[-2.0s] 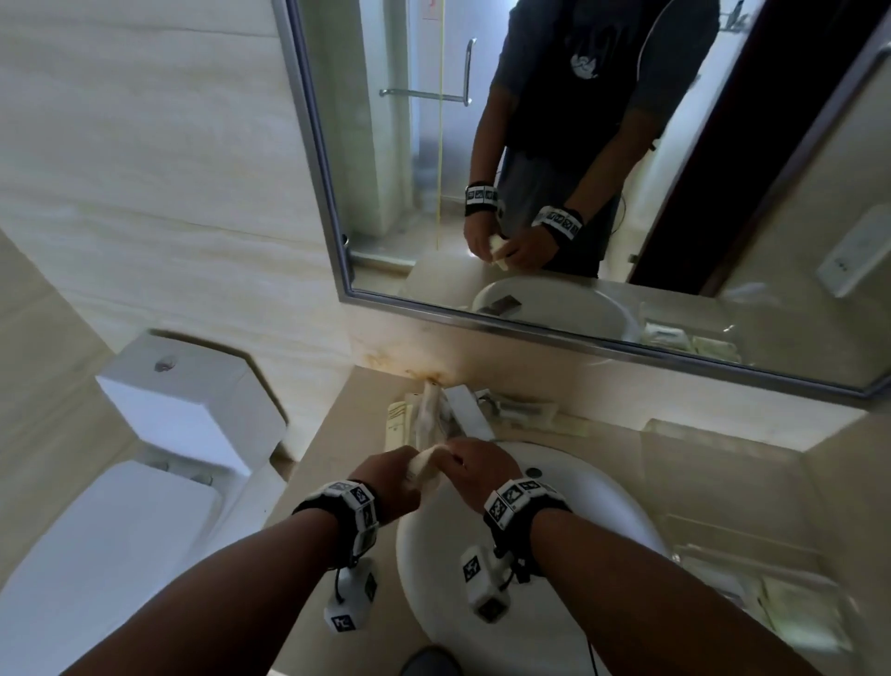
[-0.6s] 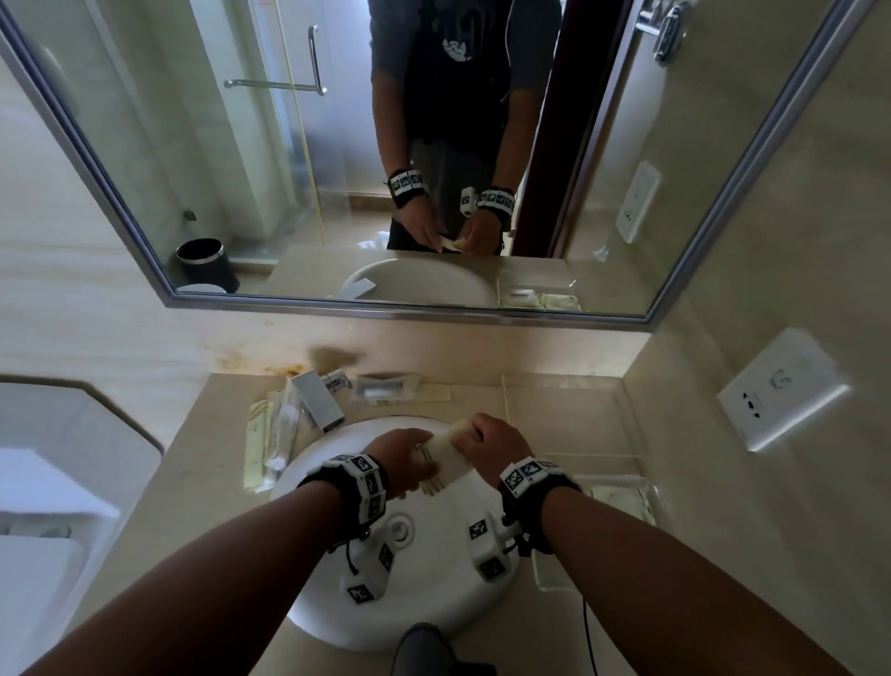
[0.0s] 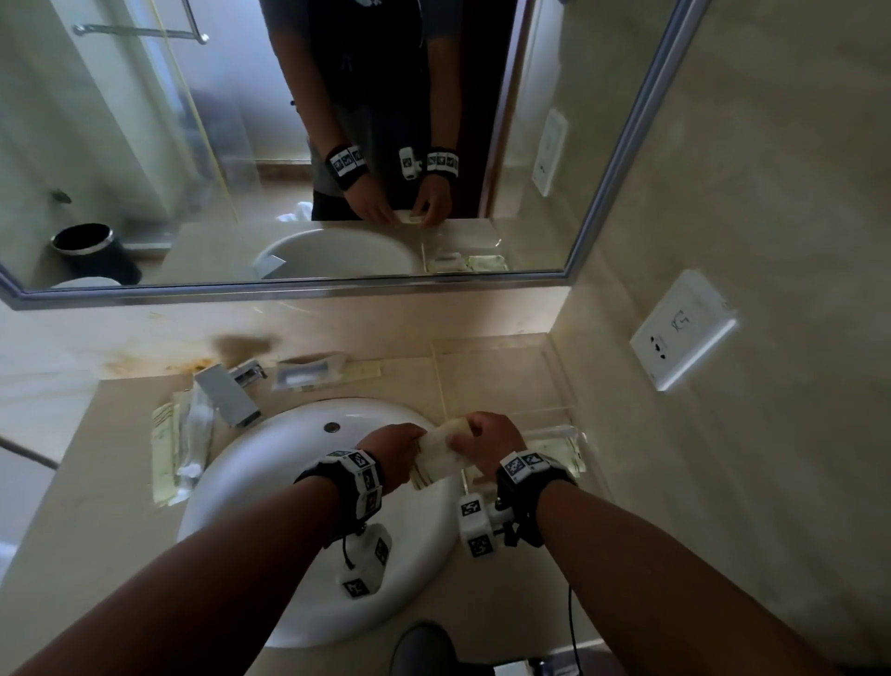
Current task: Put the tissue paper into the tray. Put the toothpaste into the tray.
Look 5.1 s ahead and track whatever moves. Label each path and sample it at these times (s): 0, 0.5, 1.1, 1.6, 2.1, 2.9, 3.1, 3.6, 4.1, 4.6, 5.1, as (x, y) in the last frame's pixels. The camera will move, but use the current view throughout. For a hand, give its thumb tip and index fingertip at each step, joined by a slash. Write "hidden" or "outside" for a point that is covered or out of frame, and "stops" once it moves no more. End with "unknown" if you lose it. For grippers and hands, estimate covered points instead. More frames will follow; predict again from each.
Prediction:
small cream square packet: (440, 453) (490, 477) (542, 462) (541, 461) (536, 463) (536, 459) (533, 462) (558, 455) stops
left hand: (410, 446)/(426, 449) (460, 459)/(471, 462) (514, 462)/(510, 454) (521, 486)/(530, 471) (511, 499)/(529, 476) (509, 489)/(528, 459) (497, 479)/(513, 447) (432, 454)/(436, 419) (318, 469)/(317, 432) (269, 448)/(271, 419) (279, 393)/(285, 371)
right hand: (447, 438)/(456, 438) (501, 473)/(506, 469) (559, 451)/(570, 445) (561, 447)/(575, 435) (561, 442)/(567, 428) (559, 439)/(580, 428) (557, 438)/(573, 419) (469, 423)/(472, 402) (371, 428)/(368, 418) (331, 430)/(330, 422) (322, 399)/(326, 394)

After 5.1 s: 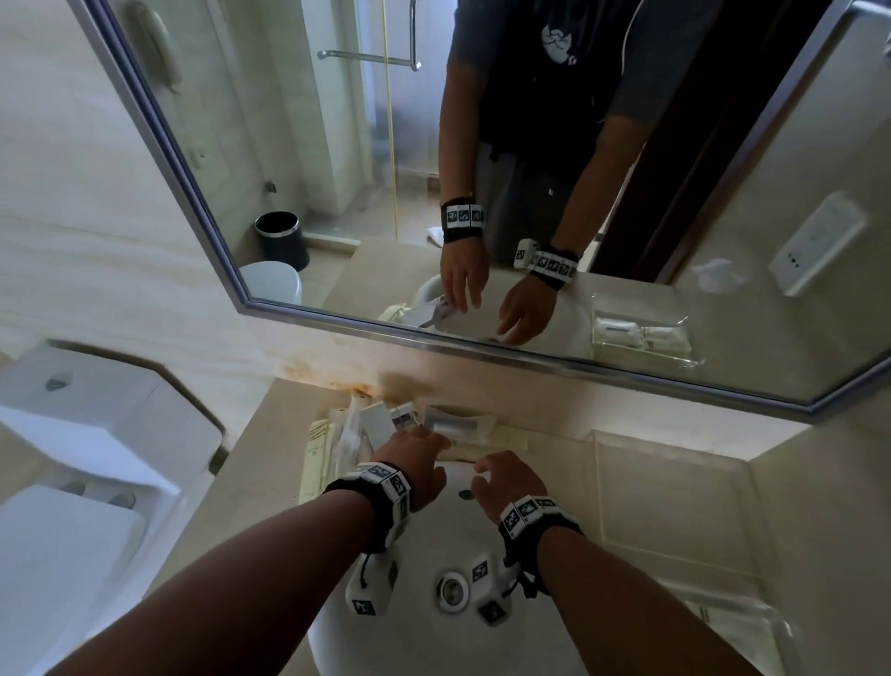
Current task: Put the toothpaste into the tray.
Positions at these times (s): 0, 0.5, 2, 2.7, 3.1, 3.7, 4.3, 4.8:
short translucent white packet: (458, 424) (461, 426) (504, 479) (629, 534) (663, 538) (716, 627) outside (775, 666)
left hand: (442, 467)/(449, 437) (450, 439)/(458, 421) (502, 486)/(512, 432) (610, 557)/(591, 555) (683, 587)/(660, 583) (733, 598)/(686, 564) (736, 656)/(730, 629) outside/(743, 672)
right hand: (475, 475)/(476, 466) (468, 447)/(474, 417) (518, 493)/(525, 492) (638, 568)/(651, 517) (670, 561)/(678, 566) (719, 648)/(742, 651) outside outside/(791, 665)

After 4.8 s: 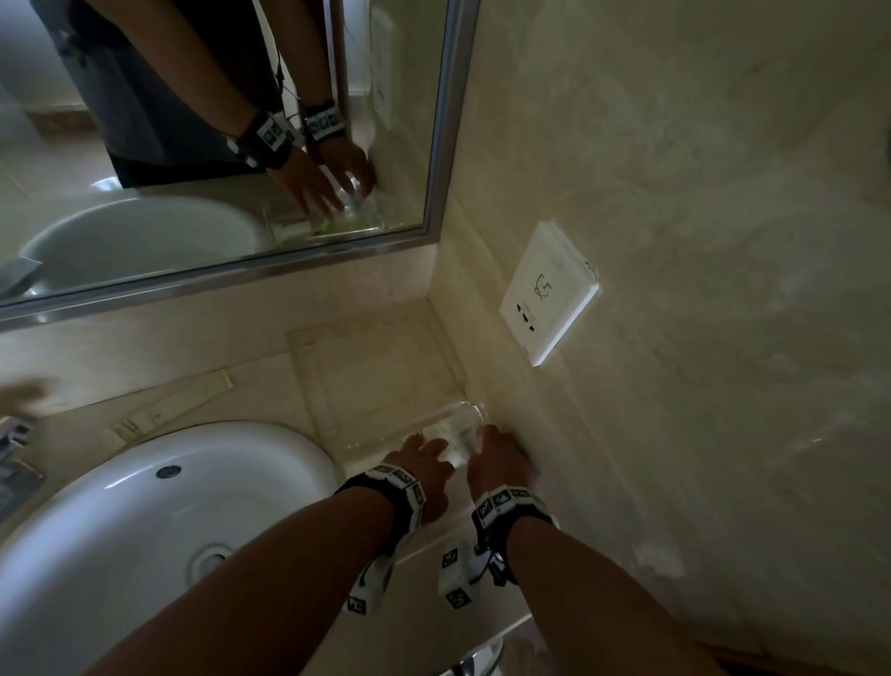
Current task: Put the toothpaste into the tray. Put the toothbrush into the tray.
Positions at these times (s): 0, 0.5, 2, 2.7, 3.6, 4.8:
short translucent white packet: (465, 445) (457, 443) (469, 423) (473, 423) (477, 446) (477, 446)
left hand: (439, 498)/(449, 463) (435, 508)/(443, 468) (433, 503)/(436, 462) (410, 488)/(410, 452) (203, 527)/(203, 493) outside
right hand: (479, 454)/(477, 436) (461, 473)/(466, 434) (452, 476)/(456, 425) (435, 471)/(444, 423) (312, 479)/(315, 439) outside

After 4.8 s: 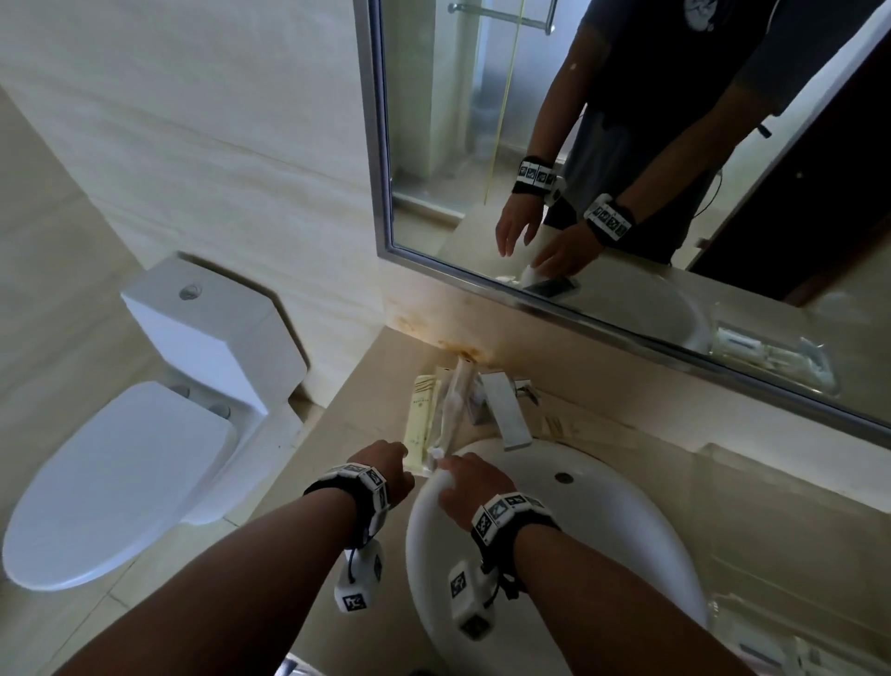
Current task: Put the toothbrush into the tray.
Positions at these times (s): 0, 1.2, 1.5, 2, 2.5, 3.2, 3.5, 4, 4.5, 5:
long flat cream packet: (418, 422) (417, 401) (414, 404) (395, 463) (462, 503) (639, 565) (761, 625) outside outside outside
left hand: (410, 468)/(403, 445) (420, 433)/(405, 428) (395, 443)/(390, 431) (363, 468)/(365, 465) (431, 499)/(427, 497) (617, 555)/(599, 540) (732, 603)/(704, 590) (778, 672)/(763, 659) outside outside
right hand: (447, 487)/(438, 457) (418, 451)/(403, 442) (416, 450)/(405, 429) (415, 465)/(413, 433) (482, 503)/(504, 507) (662, 577)/(657, 571) (772, 636)/(763, 636) outside outside outside

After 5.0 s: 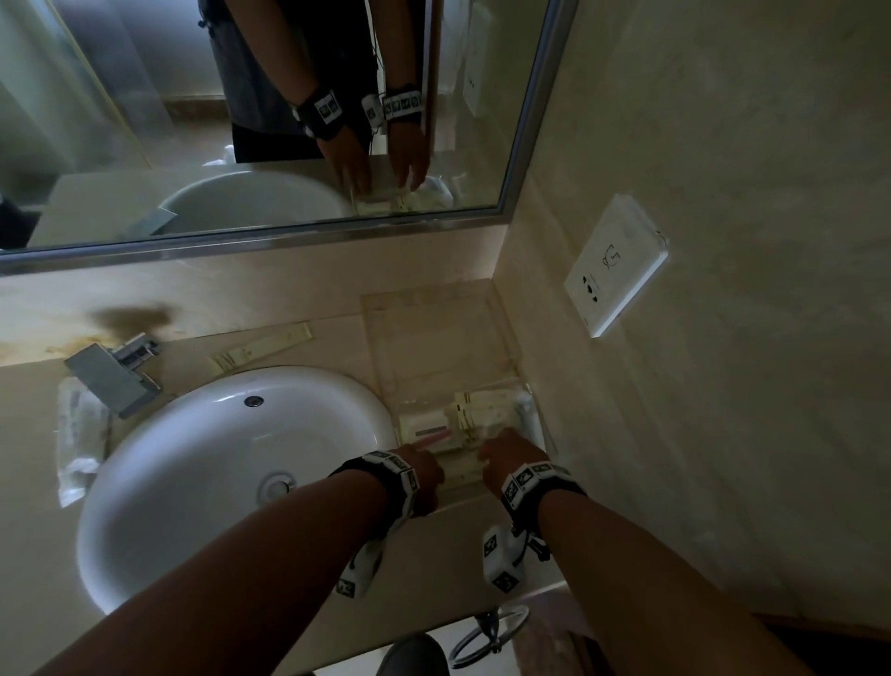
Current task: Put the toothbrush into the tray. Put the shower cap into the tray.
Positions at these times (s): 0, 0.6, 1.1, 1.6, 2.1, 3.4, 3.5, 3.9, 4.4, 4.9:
long flat cream packet: (461, 471) (447, 486) stops
long flat cream packet: (262, 347) (262, 347) (262, 347) (262, 347) (252, 353) (316, 374) (339, 385) (434, 428) (451, 458) (443, 464)
left hand: (432, 493)/(435, 476) (412, 449)/(418, 434) (261, 393)/(257, 411) (225, 363)/(229, 352) (225, 354)/(226, 341) (282, 371)/(295, 369) (311, 380)/(318, 381) (407, 426)/(408, 428) (418, 435)/(426, 433) (418, 435)/(418, 440)
right hand: (491, 462)/(486, 455) (471, 439)/(467, 434) (330, 399)/(326, 384) (271, 366)/(275, 353) (263, 353)/(258, 335) (329, 357)/(321, 358) (351, 366)/(346, 372) (453, 412)/(446, 414) (483, 445)/(475, 452) (467, 467)/(464, 456)

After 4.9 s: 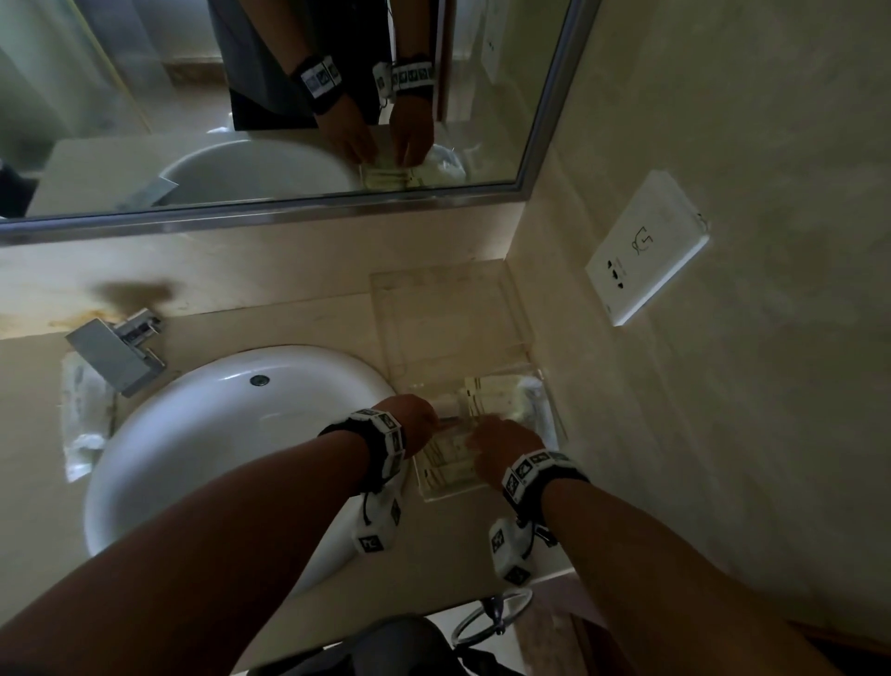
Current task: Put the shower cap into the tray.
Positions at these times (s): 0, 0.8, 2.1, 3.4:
long flat cream packet: (451, 449) (468, 446) (467, 436) hidden
left hand: (428, 420)/(426, 425) (446, 436)/(449, 430) (456, 441)/(457, 395) (128, 427)/(125, 445)
right hand: (476, 453)/(473, 441) (491, 431)/(485, 397) (481, 445)/(475, 402) (181, 426)/(169, 399)

